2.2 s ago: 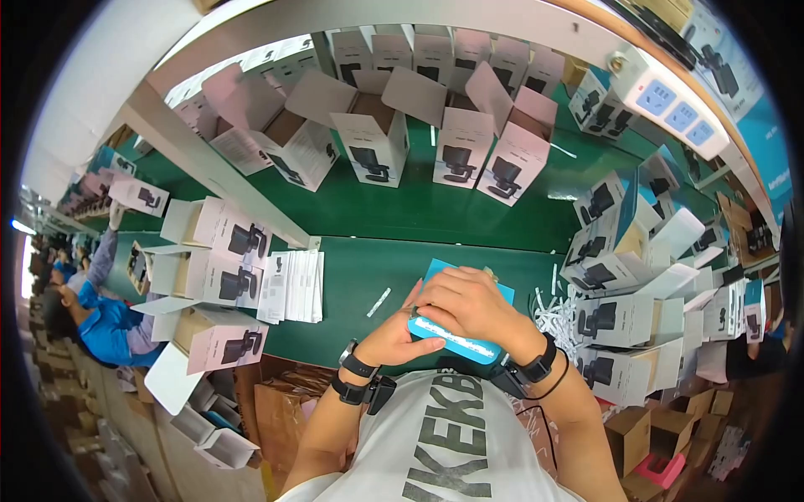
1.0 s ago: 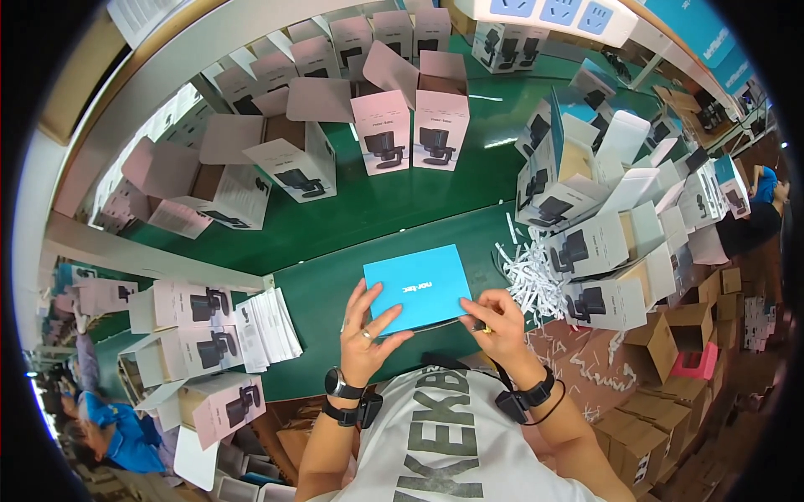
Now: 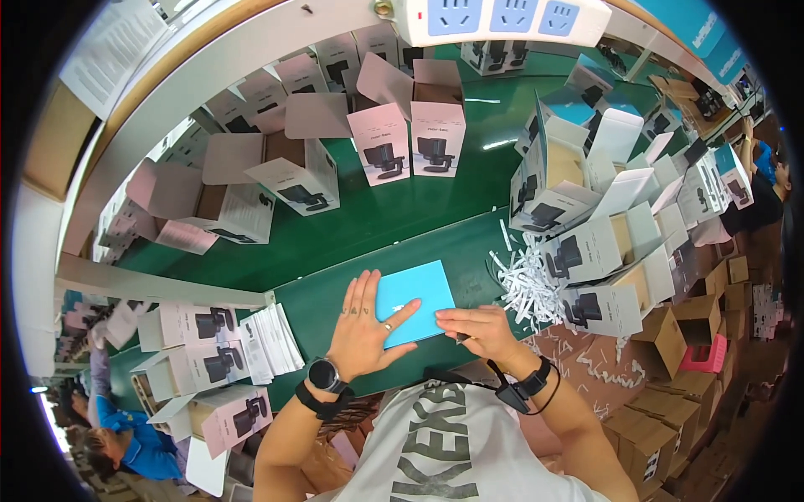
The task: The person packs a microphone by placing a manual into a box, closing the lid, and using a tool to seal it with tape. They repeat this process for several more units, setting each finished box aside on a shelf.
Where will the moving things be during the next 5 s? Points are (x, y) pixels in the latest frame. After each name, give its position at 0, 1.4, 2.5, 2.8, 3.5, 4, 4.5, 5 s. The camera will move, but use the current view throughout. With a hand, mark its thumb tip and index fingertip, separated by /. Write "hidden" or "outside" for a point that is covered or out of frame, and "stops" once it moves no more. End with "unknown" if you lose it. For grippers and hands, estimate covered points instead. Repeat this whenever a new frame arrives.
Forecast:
white product box with blue lid: (381, 141) (385, 250) (399, 299) (399, 299) (402, 298) hidden hidden hidden
yellow utility knife: (460, 336) (490, 282) (478, 349) (491, 313) (454, 257) (454, 264) (449, 299) (462, 287)
left hand: (413, 342)/(421, 300) (327, 298)/(352, 281) (355, 338)/(323, 314) (368, 320)/(330, 288) (431, 336)/(412, 290) unknown
right hand: (449, 338)/(441, 327) (470, 289)/(475, 262) (466, 352)/(460, 349) (474, 312)/(471, 303) (449, 260)/(449, 248) (450, 273)/(455, 272) (446, 287)/(452, 286) (448, 290)/(453, 288)

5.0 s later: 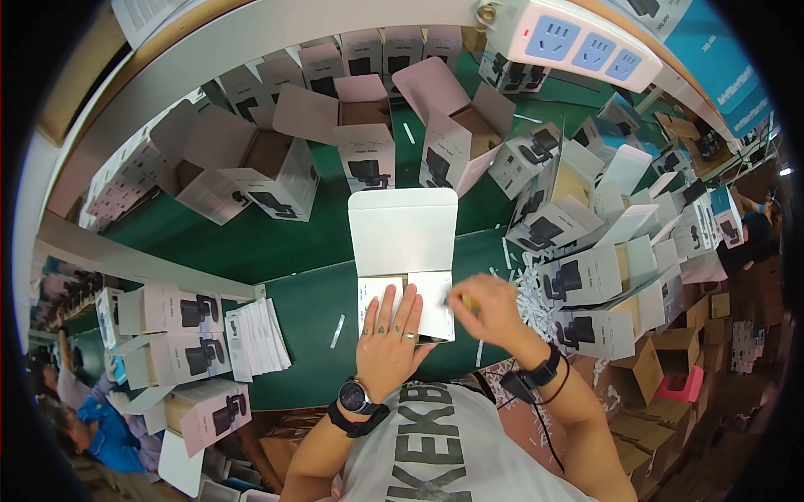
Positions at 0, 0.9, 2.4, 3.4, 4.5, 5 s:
white product box with blue lid: hidden (409, 306) (407, 304) (394, 315) (393, 318) (392, 303)
yellow utility knife: (465, 300) (491, 334) (363, 309) (397, 279) (486, 365) (449, 352)
right hand: (450, 301)/(456, 301) (481, 331)/(489, 329) (365, 312)/(364, 300) (346, 327)/(341, 319) (462, 369)/(460, 333) (433, 345)/(433, 328)

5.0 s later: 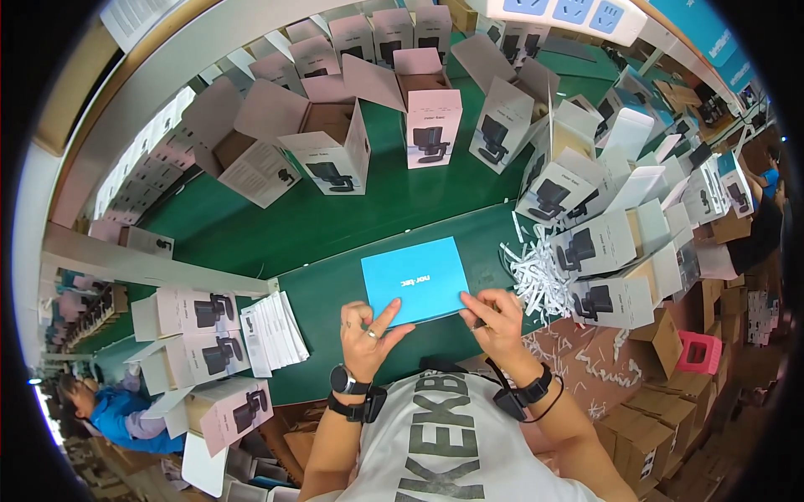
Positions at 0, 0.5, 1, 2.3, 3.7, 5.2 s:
white product box with blue lid: (415, 282) (416, 284) (381, 250) (264, 211) stops
white product box with blue lid: (329, 148) (329, 148) (329, 148) (403, 268) (397, 297) (401, 312)
yellow utility knife: (481, 323) (492, 279) (501, 238) (420, 357) hidden (446, 266)
left hand: (408, 331)/(398, 304) (412, 331)/(407, 299) (377, 291)/(351, 234) (270, 351)/(252, 348) (351, 337)/(341, 297) (435, 347)/(407, 296)
right hand: (463, 317)/(464, 298) (455, 319)/(452, 300) (487, 234)/(485, 214) (392, 326)/(390, 320) (417, 309)/(438, 284) (436, 273)/(440, 267)

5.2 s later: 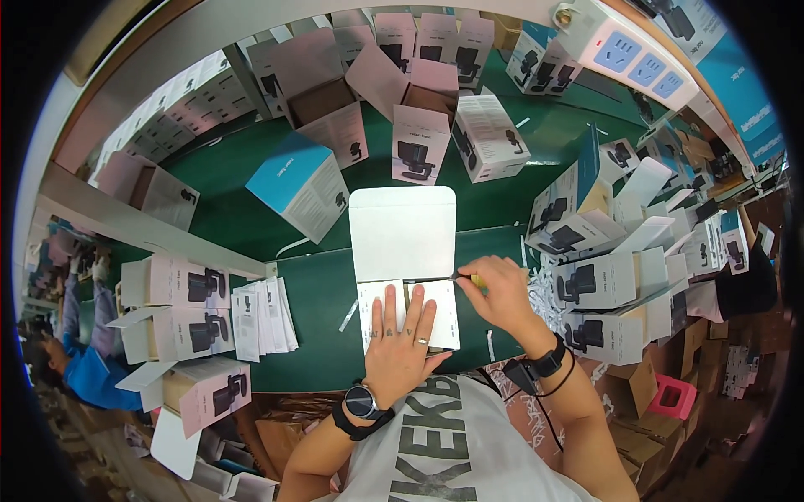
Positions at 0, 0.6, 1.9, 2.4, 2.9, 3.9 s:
white product box with blue lid: (408, 315) (408, 315) (400, 318) (386, 322) (386, 328) (379, 315)
yellow utility knife: (474, 280) (523, 307) (498, 286) (466, 347) (398, 291) (442, 370)
left hand: (445, 355)/(430, 302) (441, 356)/(427, 304) (424, 359)/(418, 318) (392, 368)/(391, 328) (380, 367)/(381, 341) (373, 362)/(359, 329)
right hand: (462, 285)/(468, 279) (497, 324)/(496, 311) (486, 285)/(485, 267) (445, 342)/(428, 324) (345, 338)/(343, 332) (421, 360)/(423, 339)

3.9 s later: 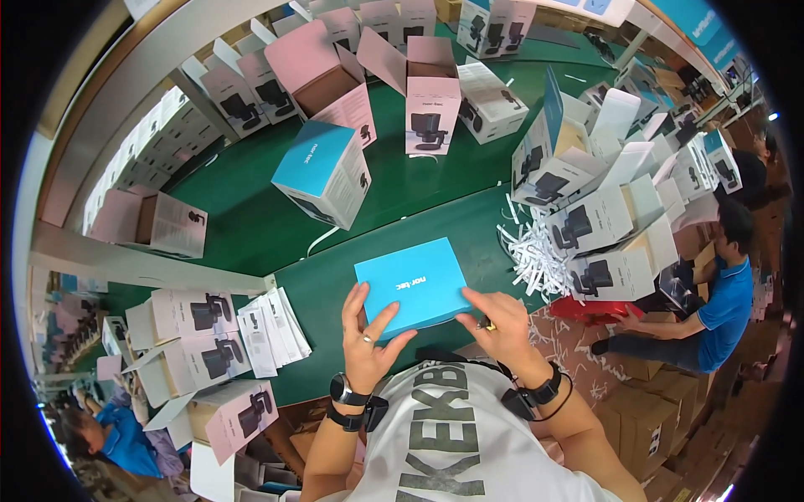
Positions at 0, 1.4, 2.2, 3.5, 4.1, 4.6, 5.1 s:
white product box with blue lid: (412, 287) (418, 276) (385, 239) (406, 123) stops
white product box with blue lid: (431, 107) (431, 107) (431, 107) (449, 279) (462, 277) (415, 275) (418, 279)
yellow utility knife: (486, 325) (471, 314) (499, 232) (458, 347) (535, 331) (465, 271) (479, 251)
left hand: (416, 337)/(398, 304) (436, 318)/(434, 273) (356, 298)/(336, 246) (268, 316)/(239, 296) (416, 281)/(417, 239) (453, 312)/(427, 254) (456, 320)/(430, 265)
right hand: (462, 322)/(462, 298) (460, 309)/(454, 298) (484, 227)/(483, 217) (436, 340)/(425, 329) (506, 341)/(496, 326) (452, 275)/(463, 246) (471, 254)/(474, 246)

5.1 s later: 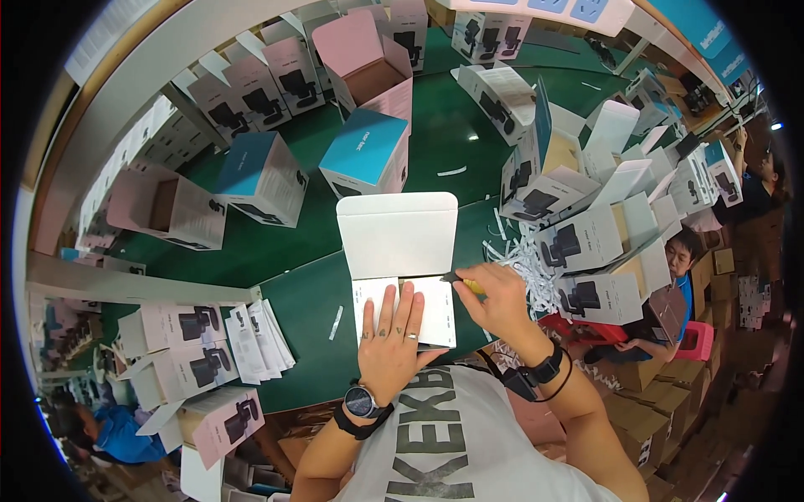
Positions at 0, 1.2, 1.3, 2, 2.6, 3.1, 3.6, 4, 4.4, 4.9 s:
white product box with blue lid: (403, 311) (406, 307) (407, 307) (405, 310) (405, 307) (396, 310) (392, 329) stops
yellow utility knife: (469, 284) (471, 287) (474, 289) (427, 301) (368, 300) (486, 234) (416, 288) (363, 326) (374, 335) (388, 346)
left hand: (444, 352)/(417, 296) (446, 348)/(417, 295) (446, 347)/(418, 294) (423, 351)/(420, 314) (414, 352)/(419, 324) (410, 350)/(418, 312) (392, 366)/(387, 334) (390, 362)/(390, 338) (393, 363)/(396, 342) (394, 360)/(393, 333)
right hand: (460, 286)/(463, 278) (454, 296)/(464, 290) (453, 294)/(463, 291) (422, 301)/(424, 293) (369, 307)/(368, 296) (464, 233)/(464, 200) (443, 361)/(428, 348) (352, 341)/(353, 330) (354, 336)/(353, 328) (387, 361)/(382, 350)

